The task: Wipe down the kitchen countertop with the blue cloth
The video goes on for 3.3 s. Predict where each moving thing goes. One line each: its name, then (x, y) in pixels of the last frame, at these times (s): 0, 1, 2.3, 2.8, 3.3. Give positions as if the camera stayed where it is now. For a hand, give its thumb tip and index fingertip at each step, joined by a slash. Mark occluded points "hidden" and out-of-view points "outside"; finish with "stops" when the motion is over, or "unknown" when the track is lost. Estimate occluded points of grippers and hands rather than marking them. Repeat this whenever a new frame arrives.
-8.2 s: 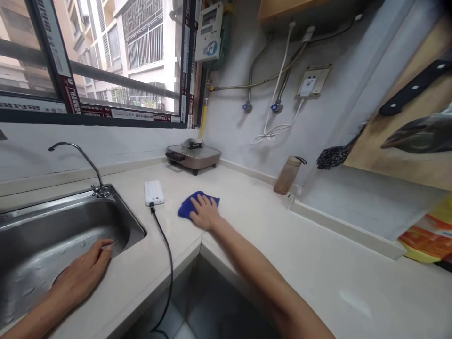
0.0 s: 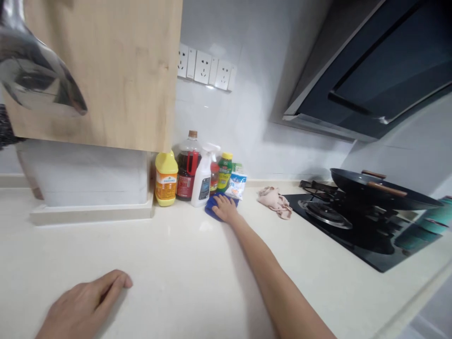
blue cloth: (220, 206) (152, 313) (150, 299) outside (377, 293)
right hand: (213, 207)/(214, 198) (141, 335)/(135, 283) (134, 328)/(137, 274) outside/(275, 312) (362, 288)/(362, 271)

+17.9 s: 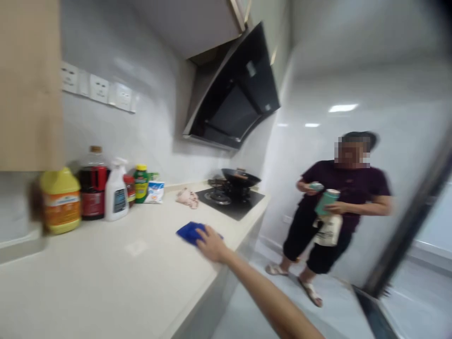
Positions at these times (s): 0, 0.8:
blue cloth: (196, 234) (169, 214)
right hand: (196, 242)/(196, 231) (154, 218)/(164, 210)

